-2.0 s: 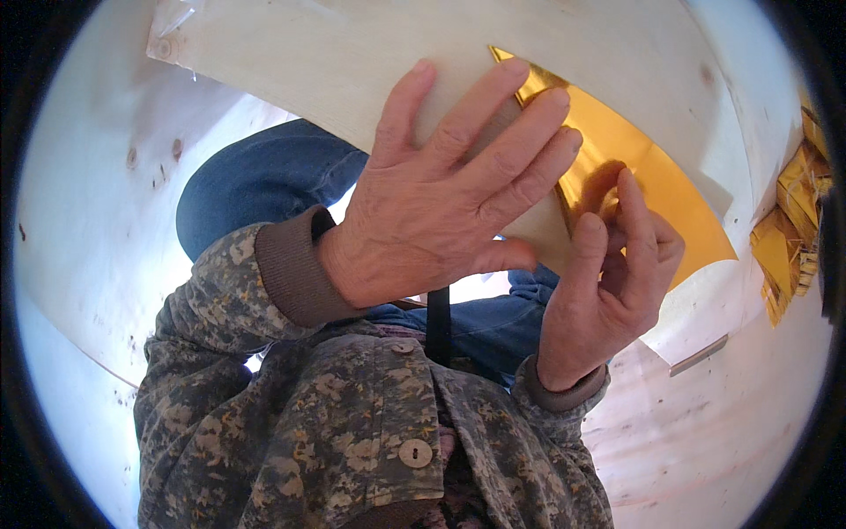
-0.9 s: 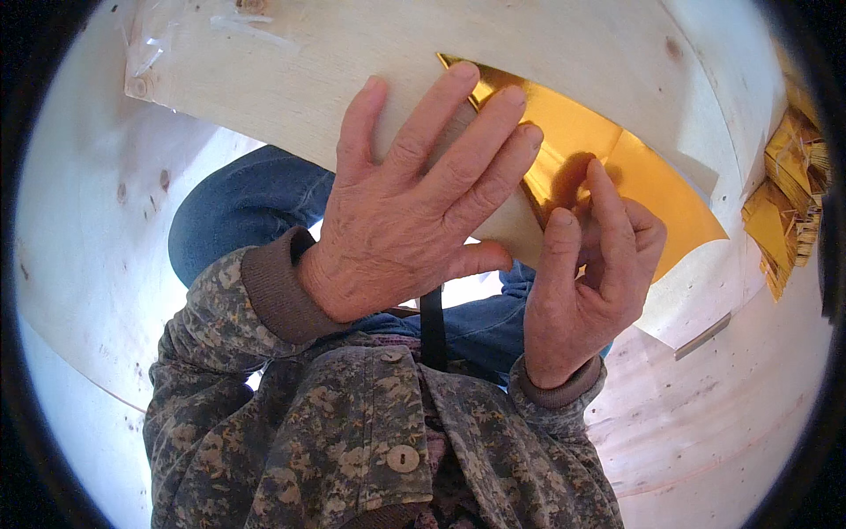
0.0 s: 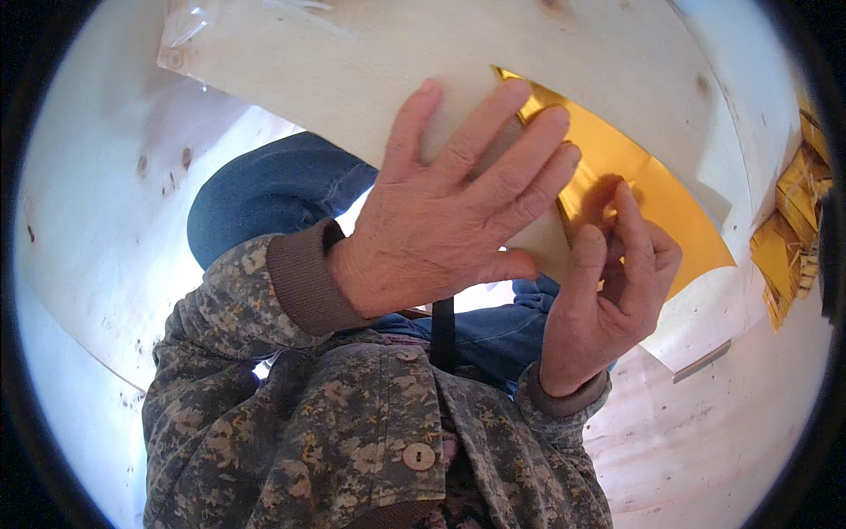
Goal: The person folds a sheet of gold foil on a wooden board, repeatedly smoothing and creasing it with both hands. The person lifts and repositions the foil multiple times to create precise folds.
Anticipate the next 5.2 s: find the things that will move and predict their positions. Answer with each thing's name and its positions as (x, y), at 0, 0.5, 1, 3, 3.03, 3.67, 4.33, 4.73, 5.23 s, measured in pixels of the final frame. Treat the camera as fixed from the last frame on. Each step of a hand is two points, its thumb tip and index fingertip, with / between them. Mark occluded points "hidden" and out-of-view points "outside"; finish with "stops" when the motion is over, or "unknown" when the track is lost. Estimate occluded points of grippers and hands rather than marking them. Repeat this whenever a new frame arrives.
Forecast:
gold foil sheet: (616, 175) (620, 178) (622, 174) (637, 141) (637, 141) (642, 154) (639, 171) (641, 158) (646, 159)
left hand: (539, 270)/(554, 151) (538, 268)/(554, 148) (532, 261)/(561, 146) (520, 158)/(599, 130) (520, 162)/(599, 135) (518, 173)/(598, 149) (507, 194)/(593, 191) (514, 196)/(592, 192) (501, 203)/(587, 212)
right hand: (583, 230)/(619, 189) (579, 231)/(619, 189) (592, 220)/(618, 183) (641, 155)/(625, 113) (641, 155)/(625, 113) (632, 166)/(626, 123) unknown

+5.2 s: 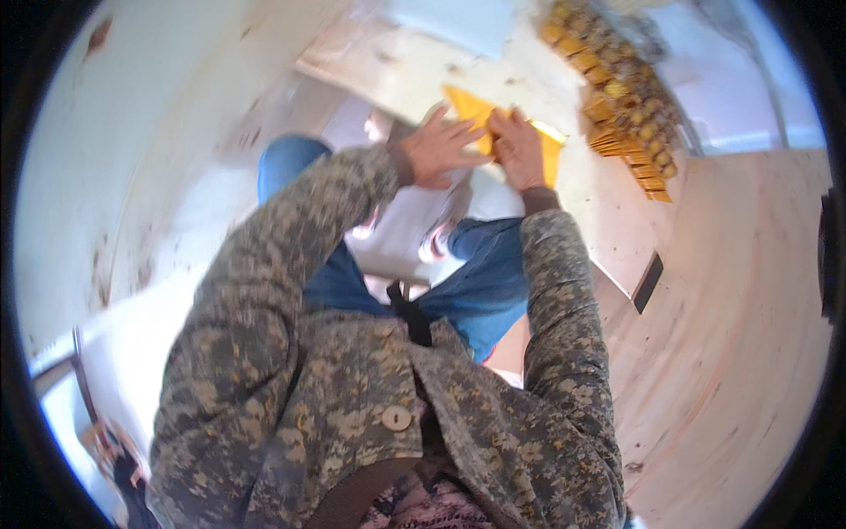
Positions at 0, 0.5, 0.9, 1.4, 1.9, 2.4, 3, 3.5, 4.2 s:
gold foil sheet: (505, 126) (511, 131) (510, 133) (505, 134) (502, 128) (493, 120) stops
left hand: (445, 182)/(488, 157) (458, 169)/(479, 129) (454, 168)/(474, 125) (430, 126)/(435, 87) (451, 159)/(463, 114) (430, 112)/(430, 80) (438, 110)/(422, 75) (431, 94)/(418, 72) (417, 71)/(408, 63)
right hand: (497, 142)/(490, 119) (480, 134)/(487, 119) (478, 136)/(483, 121) (470, 130)/(474, 120) (467, 124)/(472, 112) stops

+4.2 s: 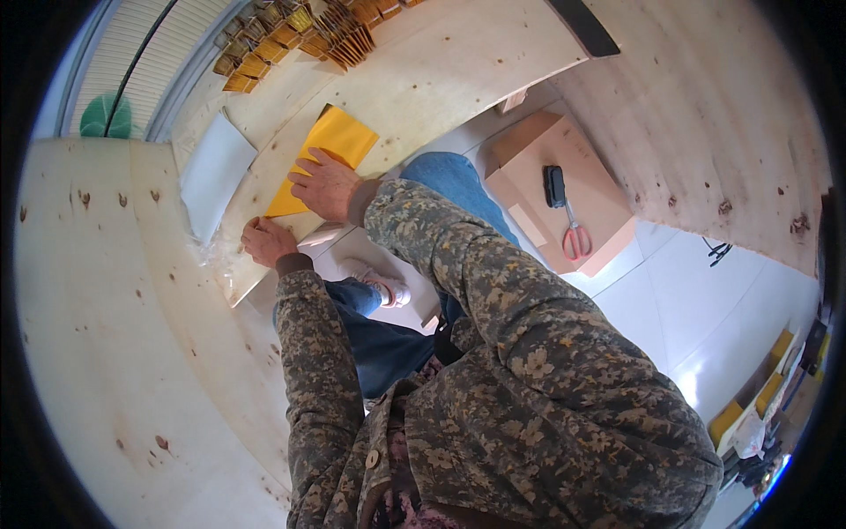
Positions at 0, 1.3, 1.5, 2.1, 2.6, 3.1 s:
gold foil sheet: (321, 161) (331, 157) (328, 159) (336, 158) (341, 187) (281, 283)
left hand: (262, 217)/(256, 219) (303, 212)/(275, 208) (307, 223)/(282, 216) (339, 190)/(355, 190) (343, 205)/(350, 206) (257, 310)/(258, 284)
right hand: (308, 200)/(302, 192) (316, 191)/(309, 180) (316, 189)/(309, 179) (321, 183)/(312, 180) (310, 165)/(299, 159) (232, 215)/(241, 202)

